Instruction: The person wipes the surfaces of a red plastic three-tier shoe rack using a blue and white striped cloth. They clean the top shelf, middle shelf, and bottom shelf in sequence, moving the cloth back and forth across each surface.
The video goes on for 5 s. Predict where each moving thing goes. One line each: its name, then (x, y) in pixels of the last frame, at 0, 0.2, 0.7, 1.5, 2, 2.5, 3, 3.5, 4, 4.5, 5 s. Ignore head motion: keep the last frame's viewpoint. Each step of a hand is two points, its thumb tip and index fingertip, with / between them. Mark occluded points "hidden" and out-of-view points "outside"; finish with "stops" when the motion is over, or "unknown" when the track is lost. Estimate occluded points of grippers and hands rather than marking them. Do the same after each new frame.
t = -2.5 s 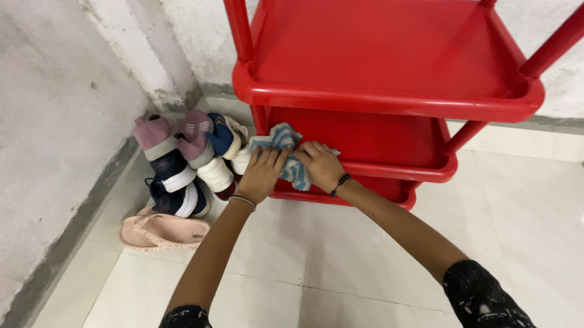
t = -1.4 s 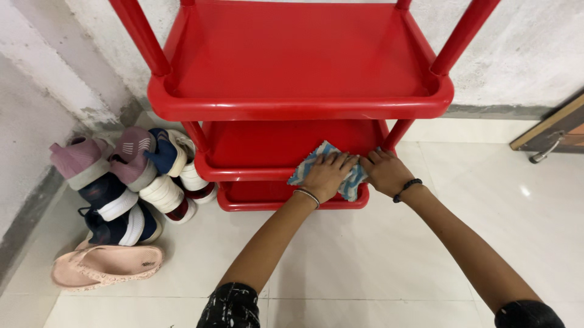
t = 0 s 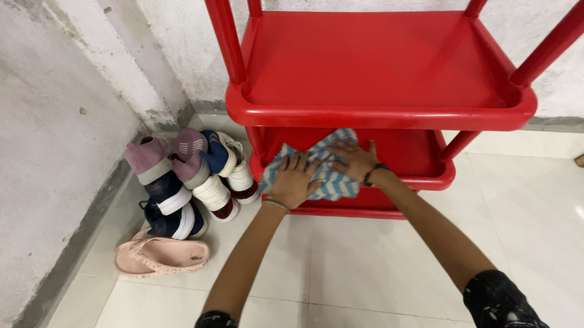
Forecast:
blue and white striped cloth: (318, 166) (350, 159) (329, 157) (387, 153) (379, 172) (372, 175) (380, 136) (387, 123) (300, 127) (312, 121) (283, 136)
left hand: (320, 181)/(316, 160) (342, 167)/(336, 154) (303, 148)/(300, 138) (324, 170)/(312, 152) (305, 193)/(317, 165) (302, 195)/(317, 168) (302, 191)/(314, 172) (305, 192)/(312, 174) (306, 191)/(308, 179) (304, 192)/(304, 182) (304, 194)/(305, 183)
right hand: (328, 165)/(327, 148) (363, 155)/(368, 135) (307, 170)/(304, 150) (376, 158)/(382, 135) (372, 173)/(371, 171) (368, 176)/(368, 179) (362, 141)/(354, 125) (370, 123)/(376, 108) (283, 134)/(281, 117) (293, 124)/(294, 104) (283, 166)/(268, 147)

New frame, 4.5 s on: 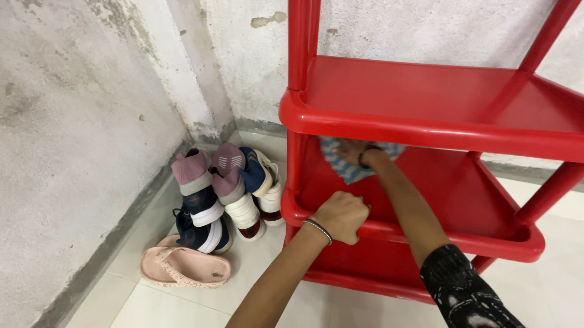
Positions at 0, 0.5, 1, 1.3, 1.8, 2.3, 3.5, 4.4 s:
blue and white striped cloth: (356, 157) (327, 169) (444, 188) (401, 191) (402, 193) (404, 195) (333, 175) (345, 175)
left hand: (348, 232)/(351, 222) (348, 235)/(350, 223) (350, 229)/(360, 211) (349, 231)/(373, 196) (356, 236)/(354, 200) (437, 225)/(444, 203) (369, 171)/(359, 152) (378, 156)/(364, 136)
right hand: (336, 157)/(339, 137) (324, 200)/(310, 178) (426, 211)/(421, 188) (390, 210)/(377, 203) (419, 244)/(437, 220) (427, 253)/(440, 224) (420, 250)/(443, 231) (423, 250)/(444, 232)

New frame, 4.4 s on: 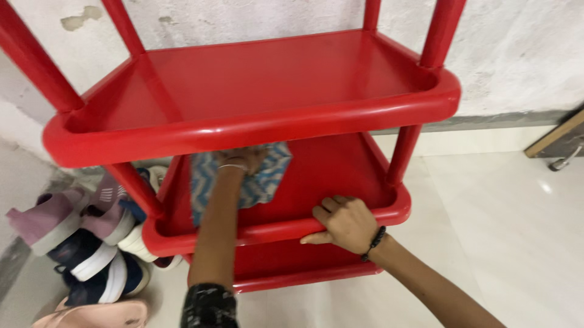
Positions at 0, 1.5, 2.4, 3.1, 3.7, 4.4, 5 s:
blue and white striped cloth: (239, 178) (243, 210) (231, 208) (253, 222) (283, 219) (242, 214) (329, 206)
left hand: (267, 150)/(253, 131) (260, 245)/(250, 218) (207, 223)/(219, 210) (224, 236)/(230, 218) (259, 222)/(261, 221) (218, 245)/(225, 219) (304, 233)/(314, 210)
right hand: (304, 244)/(327, 218) (305, 242)/(327, 219) (260, 206)/(250, 201) (252, 242)/(242, 221) (297, 236)/(291, 218) (261, 242)/(247, 221) (367, 230)/(352, 209)

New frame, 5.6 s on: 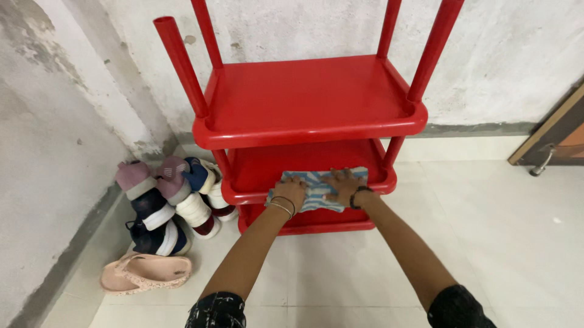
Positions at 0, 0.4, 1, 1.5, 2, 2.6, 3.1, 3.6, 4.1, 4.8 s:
blue and white striped cloth: (318, 189) (306, 189) (296, 124) (347, 133) (258, 131) (282, 129) (306, 129) (374, 119) (409, 100) (424, 83)
left hand: (302, 197)/(301, 185) (281, 192)/(288, 182) (272, 121)/(267, 107) (335, 145)/(342, 114) (242, 150)/(237, 117) (275, 151)/(266, 114) (292, 153)/(289, 113) (369, 148)/(362, 107) (388, 112)/(386, 101) (414, 105)/(407, 68)
right hand: (326, 200)/(323, 179) (322, 189)/(315, 181) (290, 116)/(288, 110) (355, 121)/(359, 119) (255, 138)/(257, 119) (290, 139)/(287, 116) (320, 142)/(311, 115) (387, 135)/(383, 112) (431, 113)/(420, 93) (430, 97)/(431, 74)

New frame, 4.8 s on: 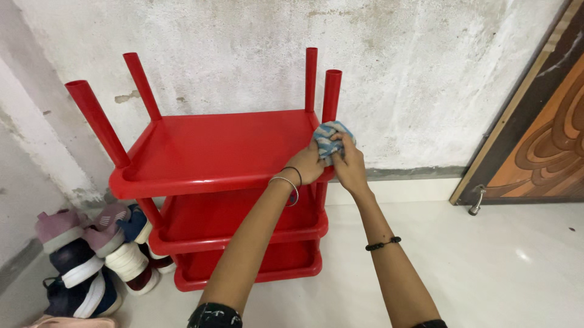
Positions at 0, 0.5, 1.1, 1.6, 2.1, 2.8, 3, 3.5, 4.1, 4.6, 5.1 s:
blue and white striped cloth: (330, 140) (330, 147) (273, 178) (244, 190) (199, 187) (178, 185) (204, 179) (200, 165) (190, 150) (202, 132) (241, 130)
left hand: (324, 159)/(317, 129) (313, 160)/(318, 123) (246, 179)/(255, 153) (221, 191)/(238, 169) (176, 187)/(187, 164) (165, 205)/(152, 171) (194, 191)/(188, 168) (194, 159)/(194, 153) (186, 139)/(175, 122) (201, 159)/(192, 144) (221, 148)/(212, 131)
right hand: (336, 152)/(334, 133) (332, 154)/(328, 137) (266, 189)/(267, 164) (252, 203)/(247, 176) (208, 209)/(206, 170) (165, 175)/(172, 167) (193, 172)/(198, 162) (193, 181)/(192, 166) (184, 164)/(178, 146) (191, 132)/(181, 119) (225, 127)/(228, 115)

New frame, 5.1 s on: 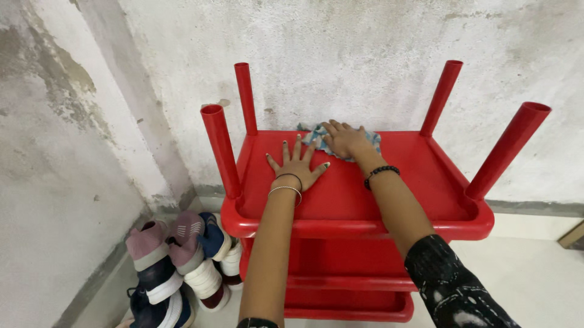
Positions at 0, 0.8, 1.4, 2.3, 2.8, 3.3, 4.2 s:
blue and white striped cloth: (339, 142) (417, 185) (292, 173) (295, 166) (358, 151) (411, 169) (293, 154)
left hand: (326, 166)/(313, 143) (328, 170)/(316, 150) (292, 137)/(278, 138) (292, 133)/(280, 131) (305, 158)/(281, 143) (305, 172)/(281, 151) (290, 186)/(277, 179)
right hand: (324, 138)/(325, 123) (399, 187)/(423, 179) (280, 189)/(268, 170) (289, 174)/(285, 160) (338, 144)/(336, 128) (389, 159)/(395, 140) (269, 156)/(268, 133)

